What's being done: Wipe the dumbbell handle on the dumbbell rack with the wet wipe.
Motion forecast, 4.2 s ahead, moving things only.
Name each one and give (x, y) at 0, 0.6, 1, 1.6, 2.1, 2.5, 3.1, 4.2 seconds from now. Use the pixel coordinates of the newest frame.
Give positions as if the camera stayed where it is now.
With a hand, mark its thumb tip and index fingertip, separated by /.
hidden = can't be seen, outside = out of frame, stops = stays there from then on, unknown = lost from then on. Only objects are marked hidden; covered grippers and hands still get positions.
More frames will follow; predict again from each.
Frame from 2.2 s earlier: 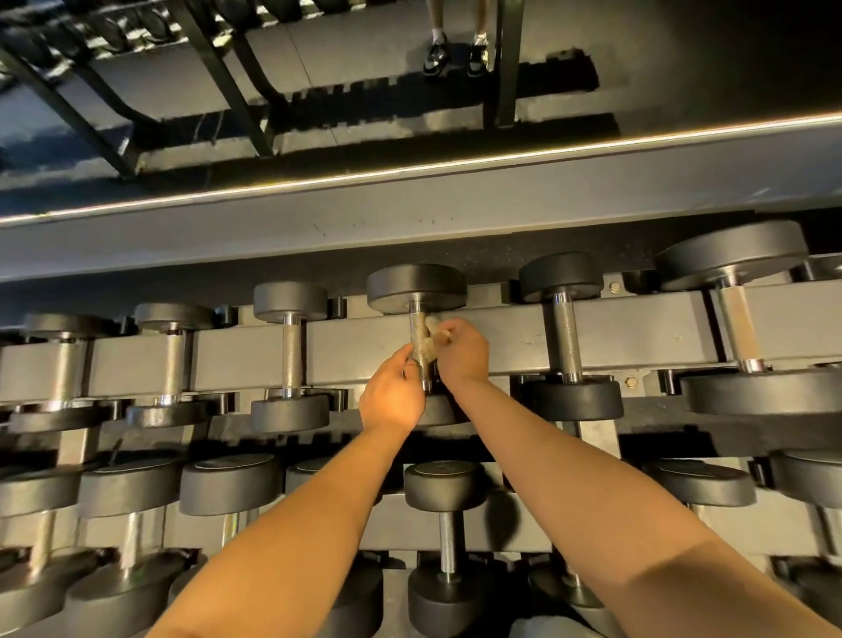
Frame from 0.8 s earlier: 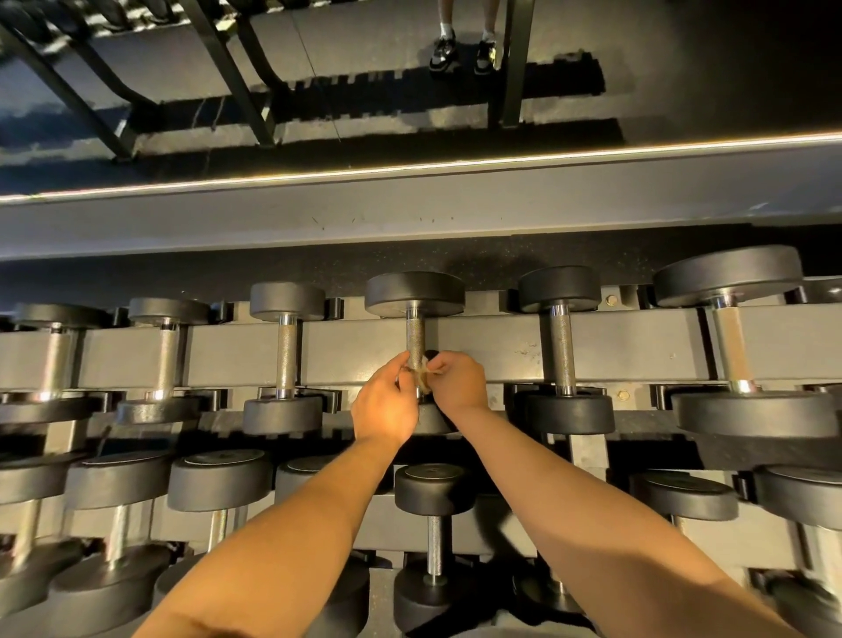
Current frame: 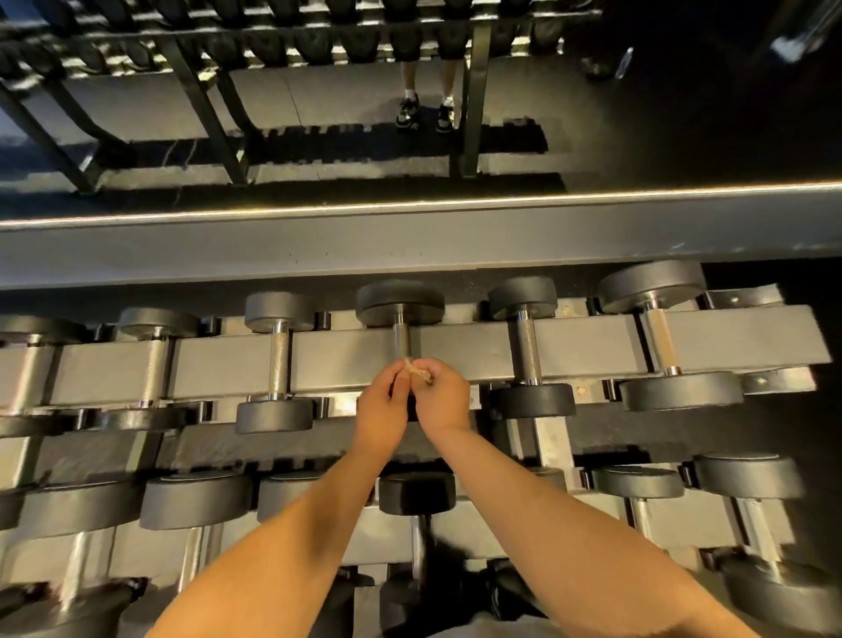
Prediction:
small crumpled wet wipe: (418, 372) (421, 500) (414, 574) (417, 531) (420, 528) (414, 527) (420, 534) (424, 535)
left hand: (402, 372)/(414, 364) (408, 505)/(417, 499) (405, 560)/(403, 563) (411, 529)/(412, 515) (413, 531)/(414, 517) (406, 528)/(410, 517) (410, 533)/(416, 523) (409, 544)/(416, 537)
right hand: (416, 374)/(405, 369) (418, 511)/(420, 500) (421, 580)/(415, 571) (425, 552)/(420, 540) (429, 552)/(426, 536) (432, 557)/(426, 543) (432, 558)/(426, 545) (434, 545)/(425, 534)

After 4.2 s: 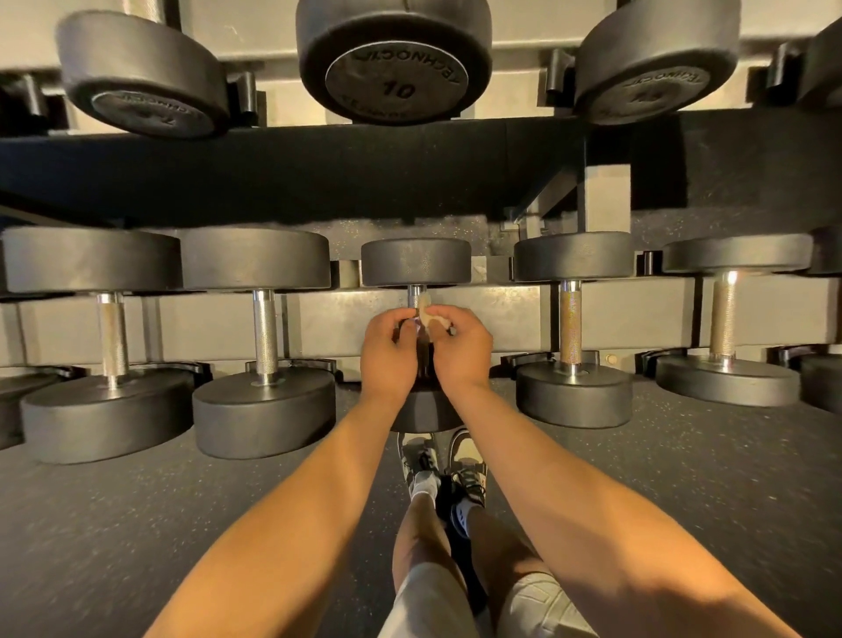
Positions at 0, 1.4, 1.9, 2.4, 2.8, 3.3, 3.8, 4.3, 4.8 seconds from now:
small crumpled wet wipe: (426, 313) (415, 323) (415, 328) (424, 342) (419, 361) (401, 336) (413, 345) (417, 323) (421, 309)
left hand: (404, 323)/(415, 315) (401, 342)/(409, 324) (398, 357)/(404, 341) (397, 362)/(403, 347) (397, 362)/(403, 348) (393, 330)/(397, 319) (410, 351)/(419, 335) (414, 328)/(420, 315) (413, 312)/(416, 300)
right hand: (439, 325)/(427, 312) (428, 333)/(419, 321) (426, 335)/(420, 323) (437, 353)/(432, 348) (428, 368)/(421, 365) (419, 343)/(407, 337) (431, 346)/(424, 330) stops

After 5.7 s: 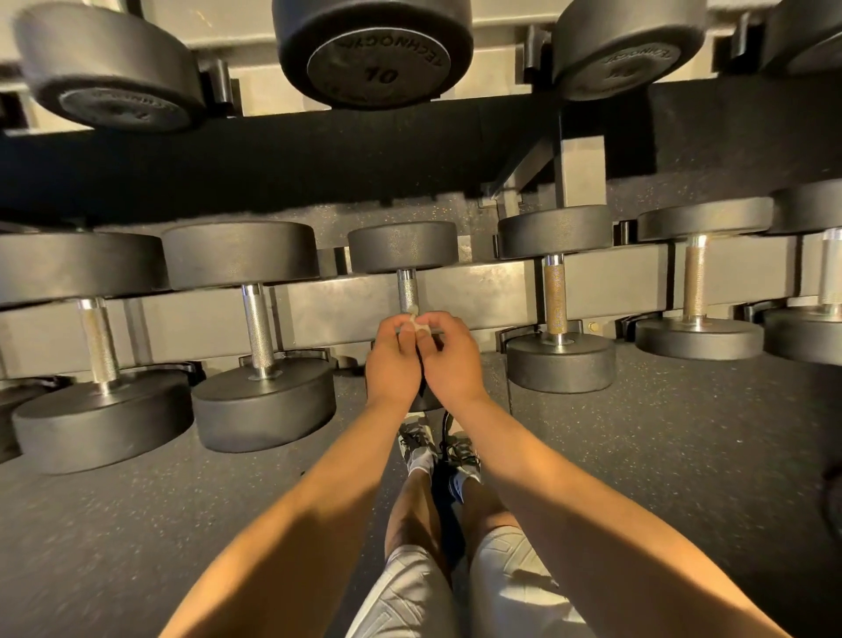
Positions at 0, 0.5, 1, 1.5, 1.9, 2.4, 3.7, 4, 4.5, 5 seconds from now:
small crumpled wet wipe: (417, 325) (404, 300) (407, 284) (405, 299) (416, 329) (415, 347) (690, 19) outside outside outside
left hand: (404, 326)/(412, 321) (393, 331)/(390, 307) (395, 330)/(390, 306) (394, 328)/(392, 307) (396, 330)/(399, 310) (396, 344)/(400, 330) (688, 43)/(692, 22) outside outside outside
right hand: (424, 331)/(418, 321) (420, 303)/(412, 293) (411, 294)/(411, 277) (418, 306)/(412, 284) (427, 329)/(420, 307) (420, 349)/(419, 343) (714, 26)/(696, 15) outside outside outside

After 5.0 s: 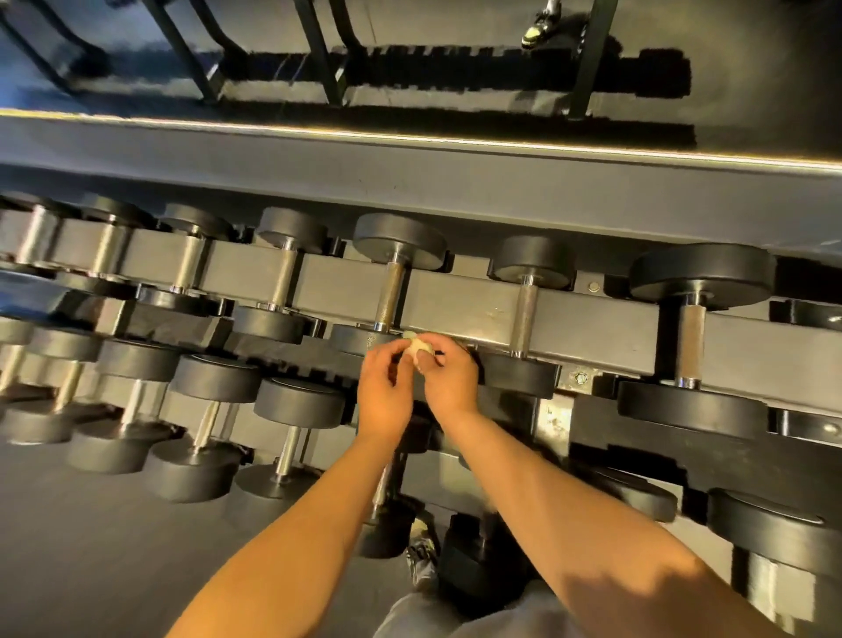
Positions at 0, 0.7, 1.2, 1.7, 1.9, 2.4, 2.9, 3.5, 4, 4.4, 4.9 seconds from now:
small crumpled wet wipe: (417, 347) (379, 342) (331, 333) (336, 337) (370, 343) (375, 348) (403, 344) (484, 343) (519, 285) (524, 294) (533, 294)
left hand: (403, 358)/(408, 341) (350, 357)/(350, 328) (318, 346)/(327, 323) (325, 353)/(329, 336) (358, 365)/(353, 328) (359, 341)/(355, 321) (375, 359)/(380, 334) (483, 343)/(494, 335) (521, 290)/(521, 280) (515, 299)/(521, 289) (526, 302)/(530, 287)
right hand: (423, 351)/(415, 337) (391, 350)/(389, 332) (381, 355)/(383, 329) (379, 354)/(380, 329) (384, 348)/(385, 327) (371, 348)/(364, 335) (400, 346)/(397, 332) (502, 332)/(493, 329) (538, 313)/(527, 305) stops

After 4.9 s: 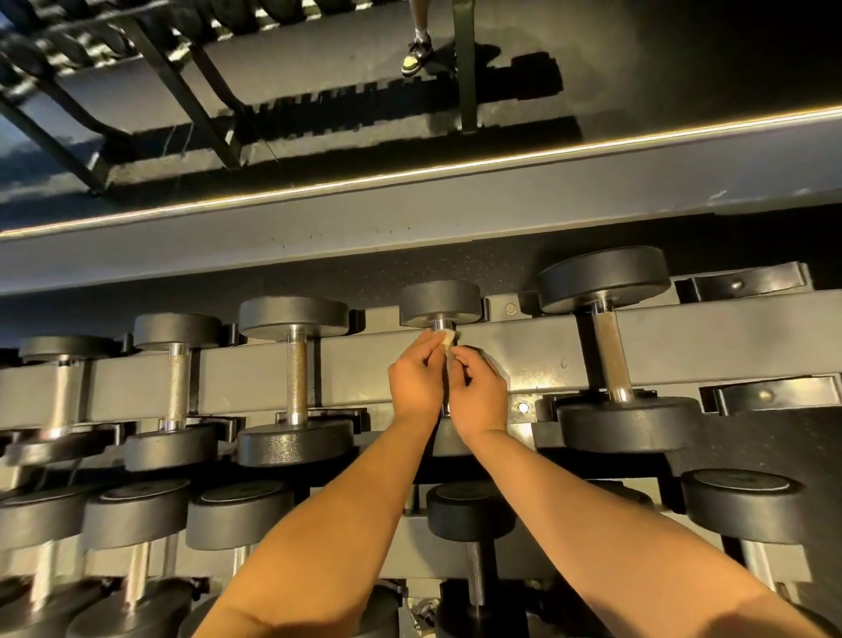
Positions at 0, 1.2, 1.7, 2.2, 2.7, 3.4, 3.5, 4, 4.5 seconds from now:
small crumpled wet wipe: (446, 339) (444, 358) (447, 369) (456, 370) (441, 326) (439, 362) (445, 343) (444, 327) (434, 334)
left hand: (441, 350)/(442, 332) (435, 368)/(441, 349) (440, 377)/(443, 363) (451, 386)/(447, 360) (426, 371)/(426, 350) (433, 373)/(441, 358) (431, 376)/(445, 364) (436, 374)/(429, 352) (429, 377)/(427, 359)
right hand: (458, 359)/(449, 348) (458, 366)/(448, 357) (459, 367)/(449, 356) (463, 381)/(461, 368) (448, 331)/(448, 329) (458, 367)/(447, 360) (469, 354)/(460, 350) (457, 338)/(446, 325) (452, 345)/(440, 330)

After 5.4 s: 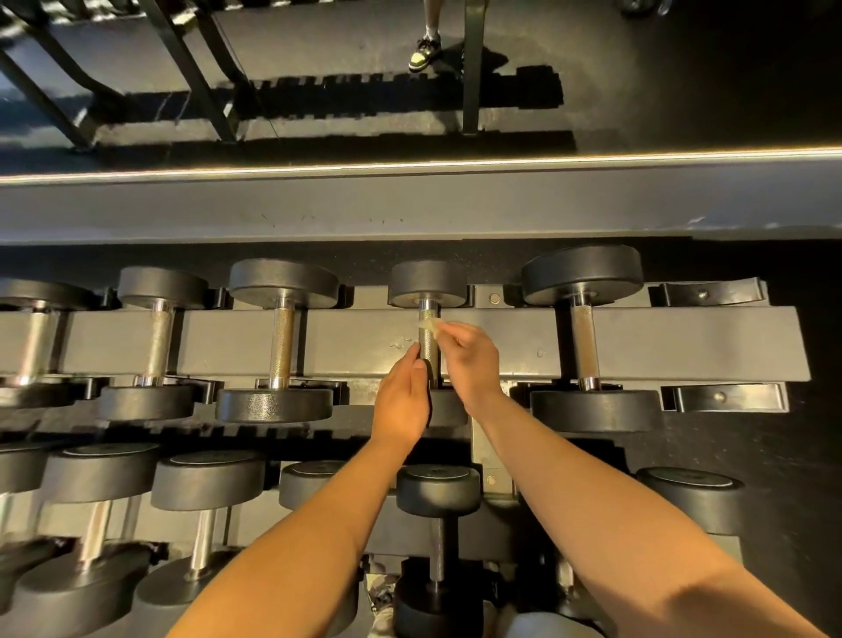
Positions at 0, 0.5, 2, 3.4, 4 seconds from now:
small crumpled wet wipe: (430, 326) (427, 328) (430, 366) (419, 599) (427, 549)
left hand: (418, 361)/(419, 343) (416, 362)/(414, 341) (412, 364)/(423, 354) (406, 582)/(414, 579) (420, 545)/(429, 538)
right hand: (439, 334)/(431, 325) (437, 331)/(432, 335) (436, 364)/(432, 360) (430, 606)/(419, 589) (448, 565)/(442, 550)

